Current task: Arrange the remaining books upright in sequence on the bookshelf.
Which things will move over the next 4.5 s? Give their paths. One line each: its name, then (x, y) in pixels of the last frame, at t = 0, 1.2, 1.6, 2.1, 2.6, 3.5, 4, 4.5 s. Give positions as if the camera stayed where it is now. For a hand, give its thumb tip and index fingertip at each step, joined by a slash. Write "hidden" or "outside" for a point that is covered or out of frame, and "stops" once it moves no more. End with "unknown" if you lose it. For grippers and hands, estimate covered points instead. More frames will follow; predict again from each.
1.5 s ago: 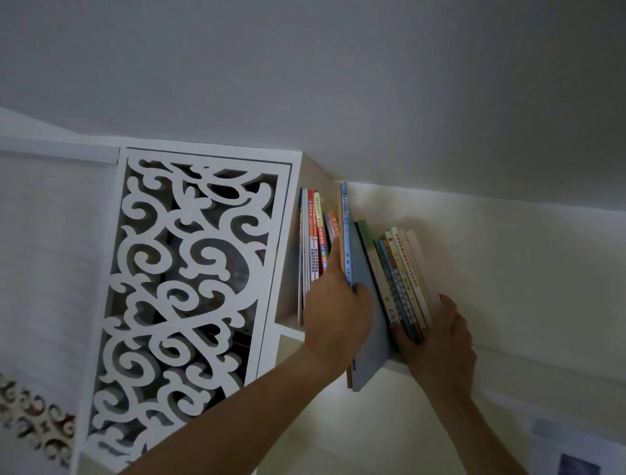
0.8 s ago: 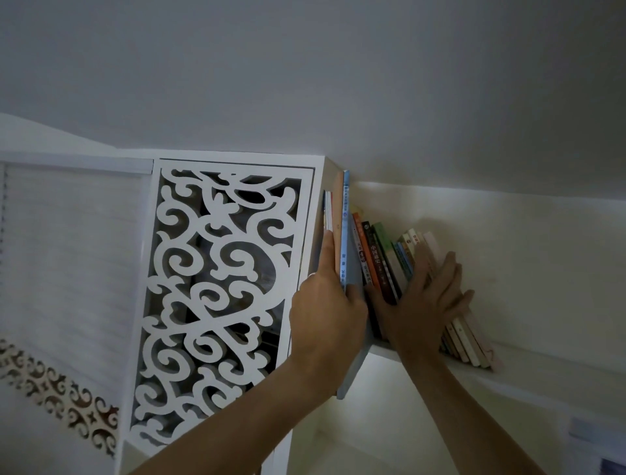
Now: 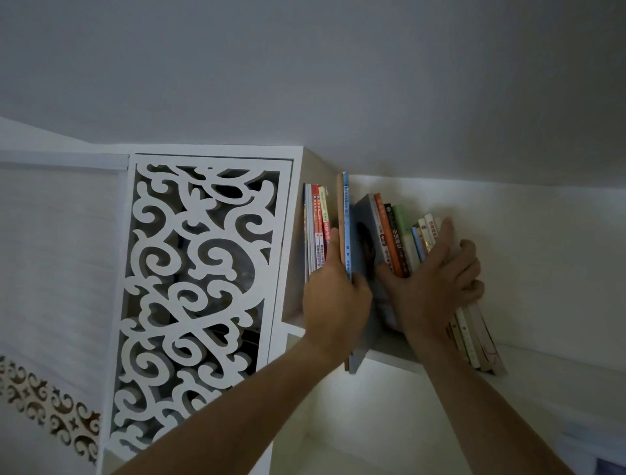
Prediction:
tall blue book with thin brown book: (348, 266) (334, 246) (329, 252) stops
pink book and green-topped book pair: (473, 304) (449, 291) (443, 278) (413, 267) (415, 269) (411, 274) stops
bunch of small green, blue and orange books: (437, 294) (415, 294) (409, 284) (380, 274) stops
thin lime-green book: hidden (390, 289) (386, 282) (359, 273) stops
thick green and white book: (416, 269) (394, 283) (391, 280) (368, 269) (364, 266) stops
pair of cream books: (455, 293) (432, 292) (424, 279) (393, 267) (396, 267) (390, 272) stops
bunch of lavender, orange and dark brown books: (391, 260) (366, 277) (364, 271) (347, 261) (343, 263) stops
left hand: (351, 271)/(330, 227) (356, 262)/(341, 246) (380, 272)/(355, 241) (357, 269)/(330, 233) (371, 283)/(365, 253) (400, 297)/(376, 260) (397, 294)/(383, 264) (391, 294)/(384, 272)
right hand: (380, 262)/(452, 227) (428, 334)/(465, 295) (418, 339)/(442, 304) (371, 333)/(396, 289) (382, 336)/(396, 296) (394, 313)/(399, 289) (395, 323)/(401, 297) (402, 323)/(411, 298)

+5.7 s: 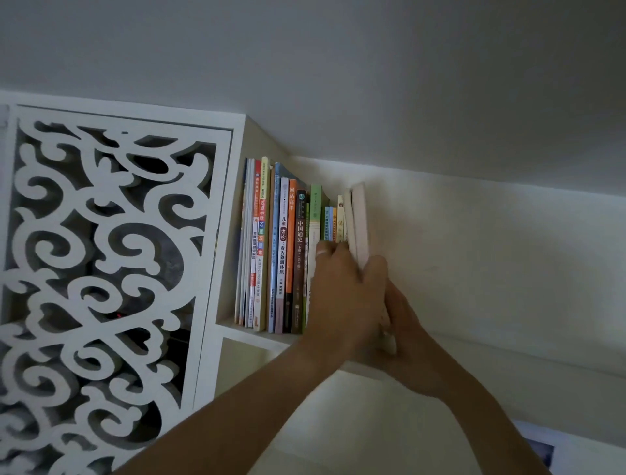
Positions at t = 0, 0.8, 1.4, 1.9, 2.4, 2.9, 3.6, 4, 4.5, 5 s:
pink book and green-topped book pair: (366, 262) (361, 270) (359, 270) (379, 268) (427, 297) (385, 263) (363, 273) (361, 263) (380, 264) (388, 265)
pair of cream books: (341, 266) (341, 266) (341, 266) (341, 266) (341, 266) (341, 266) (341, 266) (345, 263) (366, 263) (375, 264)
left hand: (370, 252)/(363, 258) (348, 279)/(344, 254) (337, 282)/(344, 258) (353, 295)/(349, 265) (391, 282)/(390, 267) (405, 312)/(392, 298) (342, 274)/(343, 270) (338, 268)/(339, 267) (347, 252)/(333, 208) (352, 246)/(344, 208)
right hand: (363, 351)/(372, 270) (359, 296)/(361, 265) (352, 324)/(362, 274) (376, 325)/(386, 297) (472, 319)/(467, 294) (376, 284)/(382, 256) (352, 313)/(366, 267) (321, 329)/(358, 264) (342, 323)/(370, 294) (346, 326)/(377, 301)

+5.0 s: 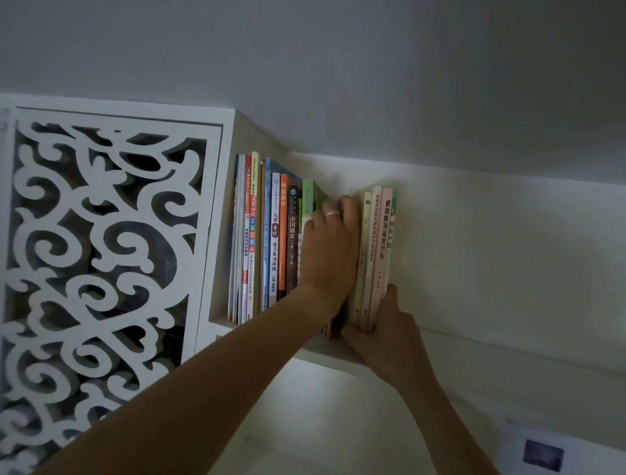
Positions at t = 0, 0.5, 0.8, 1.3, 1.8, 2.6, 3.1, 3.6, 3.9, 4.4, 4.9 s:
pink book and green-topped book pair: (383, 261) (379, 261) (377, 260) (380, 260) (382, 260) (376, 259) (344, 248) (344, 252) (338, 260) (339, 265) (361, 266)
bunch of small green, blue and orange books: hidden hidden (330, 273) (336, 263) (336, 263) (329, 238) (380, 210) (364, 263) (358, 270) (359, 273) (379, 272)
thick green and white book: (306, 256) (306, 256) (306, 256) (306, 256) (306, 256) (306, 256) (306, 256) (306, 256) (306, 256) (306, 256) (327, 262)
pair of cream books: (368, 260) (365, 260) (362, 259) (364, 260) (368, 259) (360, 258) (325, 251) (326, 254) (321, 259) (323, 264) (344, 265)
left hand: (347, 241)/(338, 203) (349, 250)/(341, 201) (340, 244)/(333, 202) (350, 258)/(330, 234) (355, 244)/(327, 207) (331, 247)/(316, 236) (386, 240)/(355, 216) (377, 254)/(352, 245) (355, 244)/(345, 244) (301, 225)/(294, 189) (322, 237)/(299, 199)
right hand: (340, 323)/(373, 297) (337, 322)/(370, 296) (336, 324)/(368, 296) (337, 316)/(369, 295) (338, 319)/(371, 297) (338, 325)/(364, 289) (373, 309)/(357, 301) (361, 341)/(360, 296) (342, 330)/(351, 285) (339, 327)/(347, 298) (336, 325)/(351, 286)

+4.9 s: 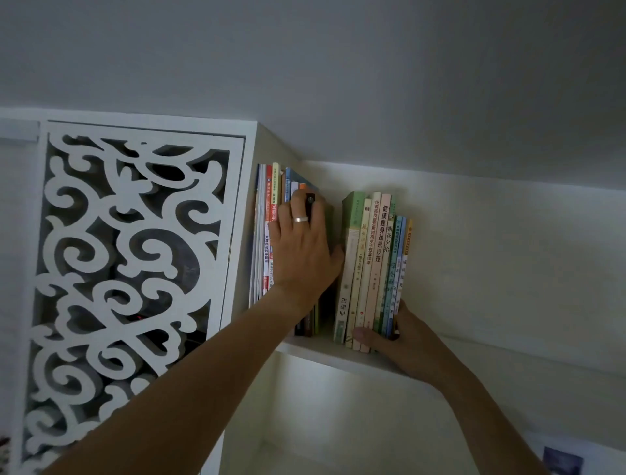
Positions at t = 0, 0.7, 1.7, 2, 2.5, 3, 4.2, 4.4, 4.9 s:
pink book and green-topped book pair: (379, 272) hidden (355, 266) (346, 262) stops
bunch of small green, blue and orange books: (396, 278) (382, 291) (374, 280) (363, 273) stops
thin lime-green book: (323, 269) (407, 205) (383, 280) (374, 272) stops
thick green and white book: (348, 268) (330, 270) (331, 264) (317, 263) stops
pair of cream books: (363, 271) (337, 268) (341, 266) (332, 262) stops
left hand: (339, 244)/(316, 207) (414, 198)/(408, 197) (336, 284)/(333, 245) (344, 295)/(324, 242) (311, 278)/(295, 231) (283, 268)/(259, 230) (280, 268)/(276, 270) (284, 266)/(275, 266) (282, 264)/(270, 245)
right hand: (356, 330)/(368, 291) (398, 291)/(388, 292) (343, 339)/(373, 282) (325, 336)/(360, 282) (313, 336)/(357, 276) (312, 334)/(360, 273) (315, 338)/(354, 278) (316, 339)/(355, 277) (311, 337)/(359, 275)

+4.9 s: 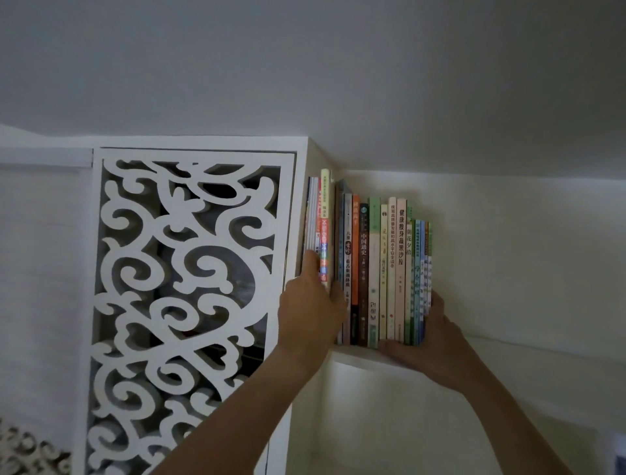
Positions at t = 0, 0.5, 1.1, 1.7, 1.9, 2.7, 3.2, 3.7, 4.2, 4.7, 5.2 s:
tall yellow book with multicolored spine: (324, 255) (317, 240) (280, 237) (260, 236) (263, 231) (315, 246) (315, 249) (318, 253) (311, 255) stops
left hand: (340, 276)/(327, 257) (307, 295)/(291, 226) (272, 305)/(265, 233) (256, 311)/(253, 224) (255, 303)/(252, 226) (321, 268)/(298, 233) (312, 258)/(305, 247) (326, 257)/(316, 242) (329, 261)/(307, 220) (357, 285)/(348, 243) (346, 285)/(349, 245)
right hand: (375, 348)/(413, 283) (345, 294)/(403, 252) (305, 289)/(376, 258) (301, 288)/(376, 255) (301, 289)/(375, 256) (321, 288)/(382, 255) (357, 287)/(411, 246) (363, 289)/(414, 248) (362, 288)/(410, 248) (362, 311)/(442, 250) (366, 325)/(428, 262)

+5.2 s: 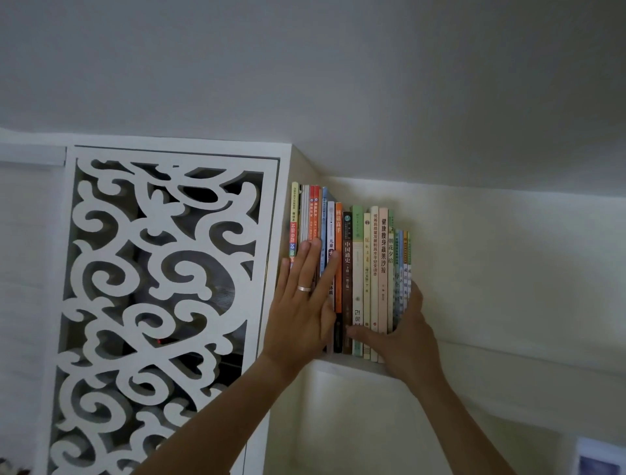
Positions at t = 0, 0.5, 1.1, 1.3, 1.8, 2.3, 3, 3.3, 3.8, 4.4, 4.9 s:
pink book and green-topped book pair: (385, 284) (385, 284) (385, 284) (385, 284) (385, 284) (385, 284) (385, 284) (378, 286) (385, 285) (419, 281) (405, 285)
bunch of small green, blue and orange books: (400, 291) (400, 291) (400, 291) (400, 291) (400, 291) (400, 291) (400, 291) (395, 293) (401, 292) (431, 294) (419, 294)
thin lime-green book: (409, 291) (409, 291) (409, 291) (409, 291) (409, 291) (409, 291) (409, 291) (404, 293) (410, 294) (438, 294) (426, 293)
thick green and white book: (358, 281) (358, 281) (358, 281) (358, 281) (358, 281) (359, 276) (342, 281) (294, 285) (296, 284) (336, 278) (349, 282)
pair of cream books: (371, 283) (371, 283) (371, 283) (371, 283) (371, 283) (371, 283) (371, 283) (363, 284) (371, 283) (404, 281) (389, 284)
bunch of lavender, orange and dark brown books: (338, 278) (338, 278) (338, 278) (338, 278) (338, 278) (338, 278) (338, 278) (338, 278) (350, 279) (381, 277) (368, 281)
left hand: (326, 291)/(329, 252) (337, 295)/(329, 254) (389, 243)/(357, 194) (385, 246)/(354, 194) (382, 251)/(350, 199) (376, 269)/(349, 245) (345, 283)/(327, 226) (291, 281)/(279, 225) (290, 280)/(282, 228) (342, 269)/(321, 243) (364, 328)/(351, 269)
right hand: (346, 332)/(406, 270) (366, 323)/(400, 272) (371, 325)/(400, 284) (368, 330)/(399, 283) (368, 333)/(398, 284) (366, 332)/(397, 283) (363, 325)/(410, 274) (332, 300)/(413, 280) (335, 298)/(413, 262) (356, 295)/(436, 268) (354, 301)/(421, 270)

